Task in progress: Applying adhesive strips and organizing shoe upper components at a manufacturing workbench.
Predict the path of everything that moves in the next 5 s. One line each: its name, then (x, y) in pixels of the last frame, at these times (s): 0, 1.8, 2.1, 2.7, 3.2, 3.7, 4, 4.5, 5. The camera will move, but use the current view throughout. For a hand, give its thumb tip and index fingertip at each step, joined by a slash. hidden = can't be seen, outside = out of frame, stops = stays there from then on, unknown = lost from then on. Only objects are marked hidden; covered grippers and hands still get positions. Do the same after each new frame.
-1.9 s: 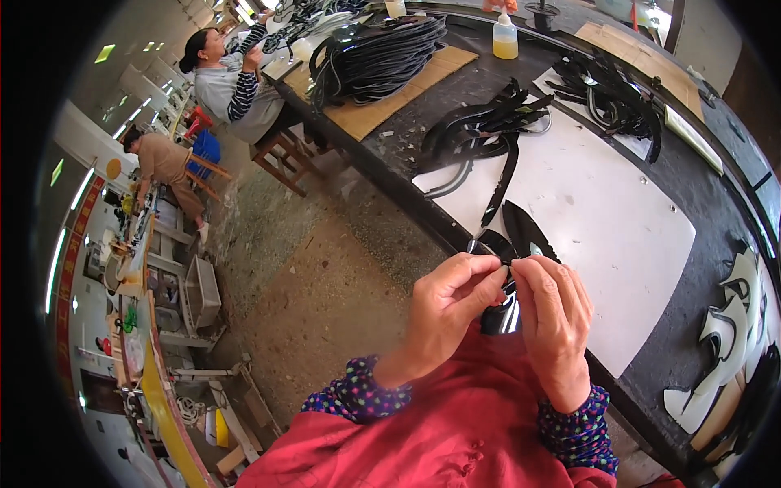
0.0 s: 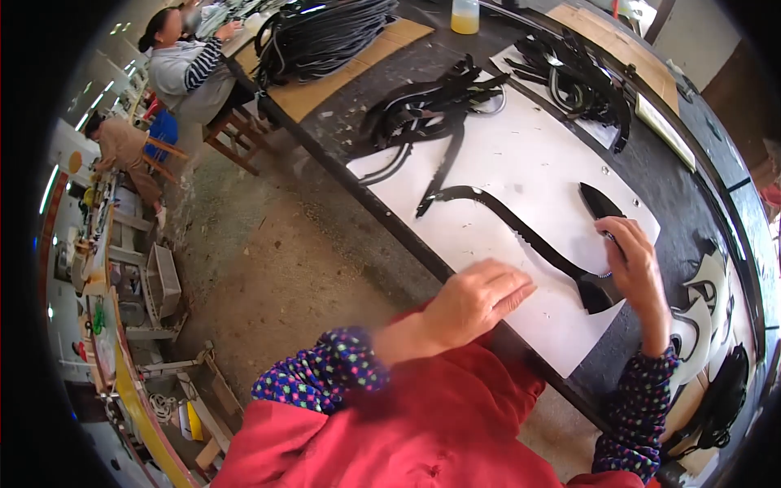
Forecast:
black shoe upper with long curved strip: (598, 290) (616, 268) (603, 285) (595, 287) (588, 288) (581, 279) (614, 275) (556, 170) outside
left hand: (527, 291)/(528, 277) (499, 254)/(510, 240) (504, 255)/(512, 244) (499, 252)/(505, 243) (516, 261)/(526, 245) (485, 256)/(485, 239) (595, 310)/(581, 298) (552, 225)/(549, 202) unknown
right hand: (610, 250)/(601, 229) (574, 174)/(572, 158) (525, 183)/(541, 154) (510, 196)/(536, 163) (608, 255)/(616, 238) (590, 268)/(602, 252) (628, 255)/(656, 240) (682, 276)/(676, 230) (593, 296)/(590, 282)

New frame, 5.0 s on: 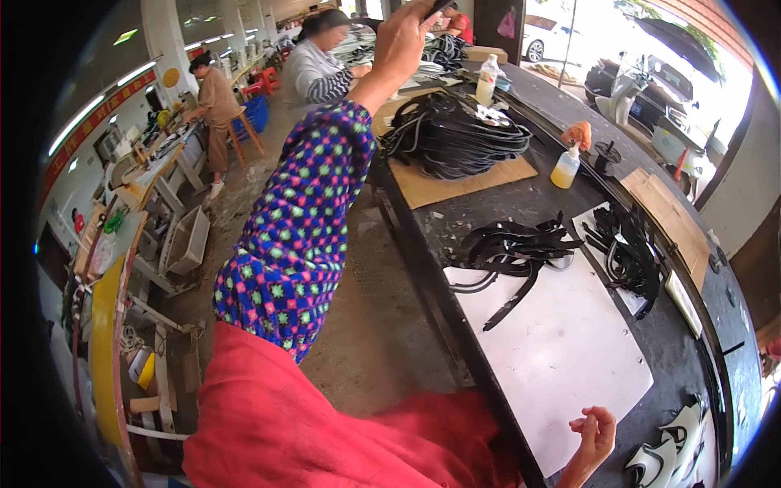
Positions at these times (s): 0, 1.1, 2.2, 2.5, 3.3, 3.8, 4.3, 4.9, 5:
black U-shaped shoe upper: hidden hidden (595, 468) (632, 414) (584, 394) (555, 387) stops
curved black strip: hidden hidden hidden hidden hidden hidden (546, 267) (571, 173) (582, 244)
left hand: (436, 15)/outside (600, 482)/(620, 466) (629, 443)/(637, 439) (674, 366)/(686, 360) (549, 329)/(551, 322) (510, 247)/(524, 238) (533, 268)/(529, 260) (586, 173)/(589, 170) (588, 253)/(594, 230)
right hand: (590, 417)/(591, 408) (654, 478)/(676, 476) outside outside (598, 418)/(609, 407) (529, 273)/(544, 276) (554, 280)/(561, 287) (555, 271)/(552, 264) (588, 300)/(575, 283)

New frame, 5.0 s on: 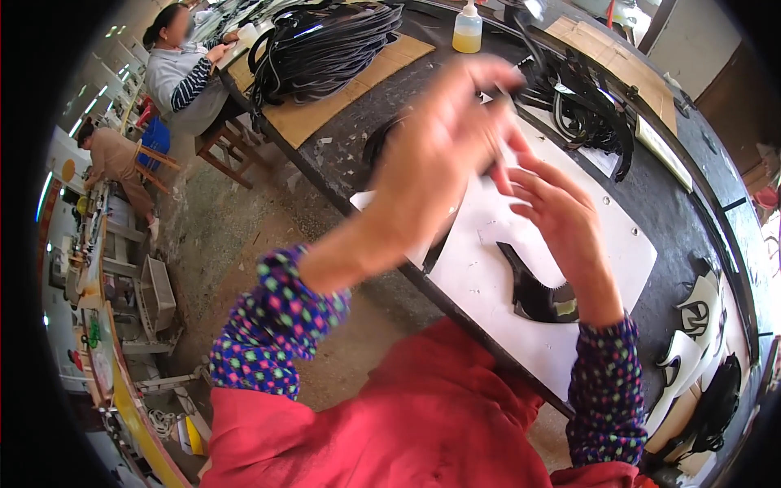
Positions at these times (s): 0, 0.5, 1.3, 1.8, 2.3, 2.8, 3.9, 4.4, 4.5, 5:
black U-shaped shoe upper: (547, 299) (547, 299) (648, 310) (631, 304) (630, 297) (628, 291) stops
curved black strip: (500, 104) (573, 274) (539, 277) (466, 269) (474, 275) stops
left hand: (514, 114)/(515, 78) (540, 265)/(548, 280) (533, 271)/(536, 261) (527, 304)/(543, 298) (527, 311)/(542, 302) stops
right hand: (543, 180)/(520, 159) (572, 319)/(561, 285) (655, 298)/(661, 291) (581, 324)/(585, 309) (578, 324)/(586, 319) (574, 310)/(580, 314) (573, 308)/(579, 315) (576, 315)/(583, 319) (576, 314)/(584, 319) (572, 309)/(579, 314)

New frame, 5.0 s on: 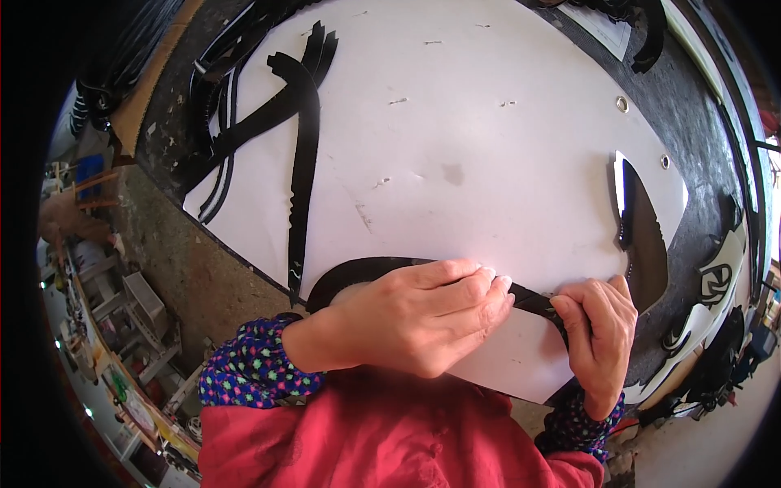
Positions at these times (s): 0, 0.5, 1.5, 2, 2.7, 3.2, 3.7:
black U-shaped shoe upper: (647, 271) (646, 269) (651, 289) (645, 307) (615, 296) (668, 238) hidden
curved black strip: (384, 265) (387, 265) (387, 256) (483, 263) (490, 260) (480, 232) hidden
left hand: (479, 309)/(499, 300) (476, 308)/(499, 299) (495, 304)/(500, 297) (441, 277)/(485, 257) (438, 260)/(463, 237) (496, 215)/(509, 194) unknown
right hand: (555, 294)/(566, 303) (554, 295)/(565, 303) (594, 290)/(602, 261) (563, 201)/(570, 141) (622, 186)/(645, 147) (687, 253)/(705, 240) unknown

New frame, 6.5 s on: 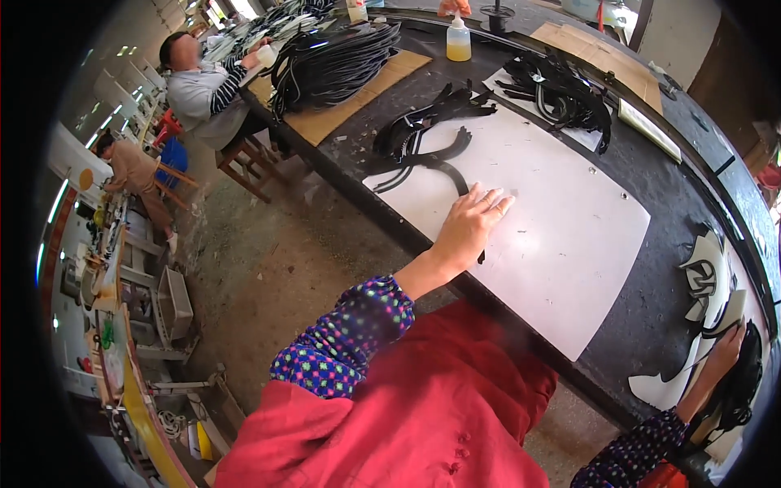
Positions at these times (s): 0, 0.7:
black and white shoe upper: (727, 323) (575, 270)
left hand: (490, 217)/(507, 197) (558, 249)/(576, 235)
right hand: (736, 329)/(743, 323) (589, 246)/(581, 236)

